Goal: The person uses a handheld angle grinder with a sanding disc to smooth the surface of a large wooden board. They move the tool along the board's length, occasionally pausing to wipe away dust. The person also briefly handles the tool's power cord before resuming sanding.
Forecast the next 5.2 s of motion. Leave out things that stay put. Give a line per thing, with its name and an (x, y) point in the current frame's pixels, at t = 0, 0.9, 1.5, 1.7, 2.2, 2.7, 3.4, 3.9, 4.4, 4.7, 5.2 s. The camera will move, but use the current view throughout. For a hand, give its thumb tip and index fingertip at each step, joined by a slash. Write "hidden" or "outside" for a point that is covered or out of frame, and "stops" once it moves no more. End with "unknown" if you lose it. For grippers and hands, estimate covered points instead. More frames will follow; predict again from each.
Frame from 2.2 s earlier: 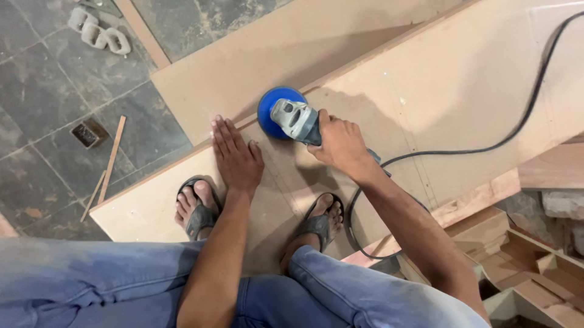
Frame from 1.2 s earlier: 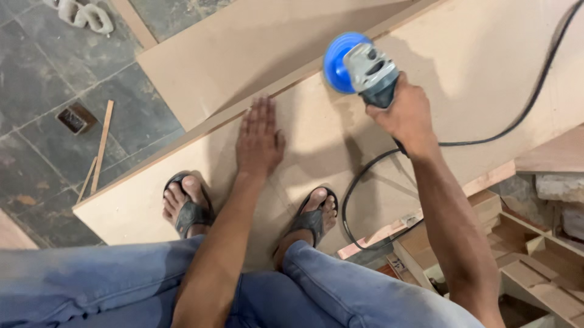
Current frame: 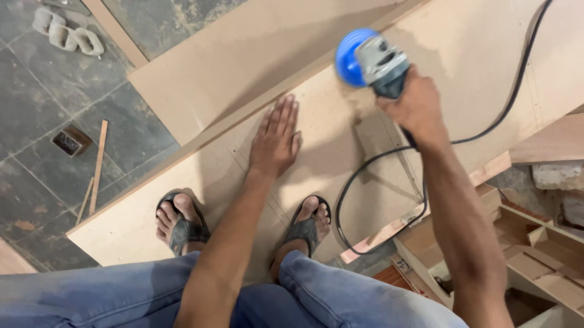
corded angle grinder with blue sanding disc: (385, 70) (395, 65) (385, 78) (362, 94) (408, 65) (434, 61) (430, 126) (299, 77) (194, 178) (181, 198) (238, 136)
left hand: (300, 133)/(294, 101) (311, 123)/(302, 92) (314, 122)/(300, 90) (291, 134)/(274, 104) (320, 119)/(307, 88) (303, 133)/(294, 99) (285, 170)/(277, 142) (320, 152)/(305, 131) (242, 189)/(246, 183) (202, 257)/(195, 252) (144, 233)/(138, 226)
right hand: (379, 99)/(408, 75) (391, 94)/(420, 70) (385, 107)/(409, 82) (365, 122)/(386, 95) (400, 94)/(431, 67) (420, 86)/(453, 61) (406, 141)/(427, 125) (295, 81)/(296, 78) (197, 198)/(197, 179) (190, 214)/(188, 192) (252, 157)/(247, 126)

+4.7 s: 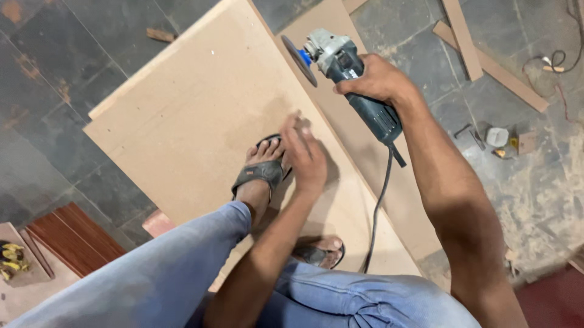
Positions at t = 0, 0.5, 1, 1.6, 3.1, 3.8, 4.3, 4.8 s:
corded angle grinder with blue sanding disc: (349, 73) (445, 130) (542, 223) (569, 274) (481, 185) (494, 204) (504, 219) (496, 192)
left hand: (306, 130)/(298, 114) (310, 44)/(305, 25) (425, 98)/(420, 95) (453, 172)/(473, 155) (468, 108)/(469, 93) (473, 130)/(475, 116) (479, 144)/(484, 132) (477, 132)/(480, 123)
right hand: (339, 92)/(349, 76) (439, 155)/(450, 133) (532, 242)/(550, 232) (551, 269)/(553, 263) (464, 199)/(478, 201) (472, 213)/(490, 220) (483, 224)/(498, 235) (472, 204)/(492, 209)

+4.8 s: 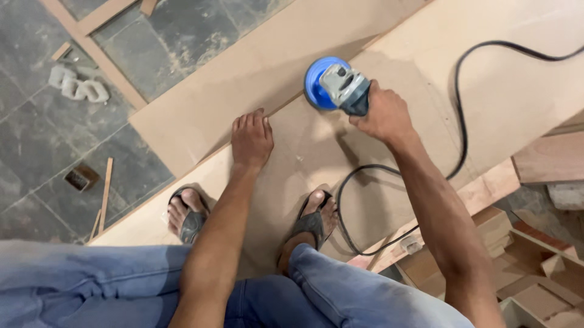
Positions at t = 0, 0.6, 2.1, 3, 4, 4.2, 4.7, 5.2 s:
corded angle grinder with blue sanding disc: (349, 90) (362, 90) (406, 61) (381, 76) (395, 62) (384, 69) (395, 70) (373, 82)
left hand: (266, 120)/(262, 112) (259, 125)/(253, 117) (304, 128)/(293, 100) stops
right hand: (354, 120)/(374, 93) (363, 119)/(385, 92) (398, 93)/(425, 67) (384, 103)/(410, 75) (393, 93)/(420, 66) (384, 99)/(409, 72) (391, 100)/(421, 72) (375, 111)/(399, 84)

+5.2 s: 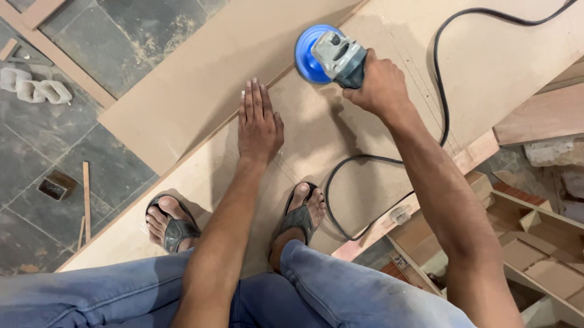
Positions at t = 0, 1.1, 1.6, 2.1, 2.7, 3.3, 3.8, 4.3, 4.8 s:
corded angle grinder with blue sanding disc: (343, 61) (336, 60) (353, 50) (321, 74) (328, 68) (307, 86) (286, 103) (337, 68) (314, 80)
left hand: (278, 114)/(260, 85) (257, 119)/(240, 90) (257, 120)/(240, 92) (254, 120)/(237, 92) (252, 121)/(234, 93) (223, 122)/(201, 102) (213, 124)/(192, 103) (273, 131)/(261, 102) (226, 132)/(205, 107)
right hand: (349, 93)/(371, 61) (342, 92)/(364, 62) (351, 82)/(375, 54) (329, 104)/(348, 72) (335, 100)/(356, 68) (320, 114)/(335, 86) (298, 131)/(314, 101) (344, 97)/(366, 65) (323, 108)/(341, 78)

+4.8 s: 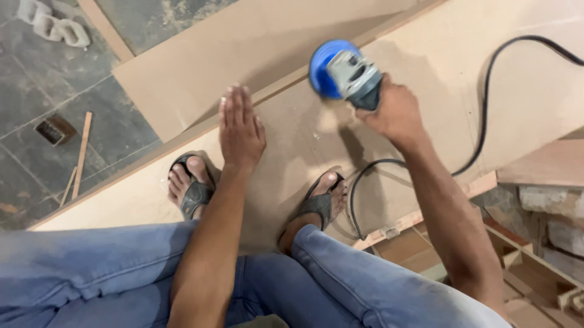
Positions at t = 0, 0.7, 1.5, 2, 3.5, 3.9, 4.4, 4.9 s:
corded angle grinder with blue sanding disc: (357, 80) (334, 87) (303, 109) (403, 54) (459, 51) (454, 64) (364, 40) (289, 54)
left hand: (257, 117)/(242, 87) (234, 100)/(214, 76) (225, 102)/(203, 77) (297, 117)/(293, 88) (299, 95)/(292, 83) (334, 97)/(329, 81) (388, 106)/(366, 94) (372, 130)/(363, 135)
right hand: (360, 110)/(383, 83) (345, 117)/(365, 87) (317, 134)/(330, 106) (395, 86)/(433, 56) (441, 72)/(469, 53) (451, 63)/(436, 62) (350, 57)/(358, 39) (302, 76)/(285, 43)

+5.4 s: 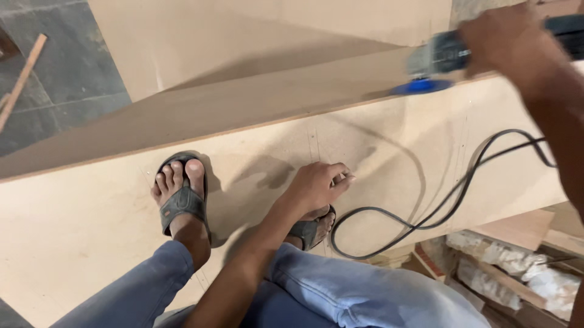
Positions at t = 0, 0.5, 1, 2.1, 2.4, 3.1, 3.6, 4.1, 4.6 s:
corded angle grinder with blue sanding disc: (461, 51) (495, 93) (454, 139) (423, 145) (457, 113) (468, 138) (437, 138) (473, 194) (467, 135)
left hand: (350, 182)/(347, 177) (299, 117)/(299, 102) (319, 104)/(325, 85) (355, 163)/(356, 132) (313, 154)/(312, 118) (328, 129)/(335, 95) (368, 159)/(364, 173) (374, 153)/(398, 126) (348, 159)/(371, 141)
right hand: (475, 80)/(477, 41) (474, 103)/(488, 90) (435, 143)/(442, 134) (420, 160)/(416, 138) (441, 119)/(471, 97) (494, 150)/(461, 123) (447, 134)/(430, 136) (480, 201)/(468, 177) (439, 139)/(454, 133)

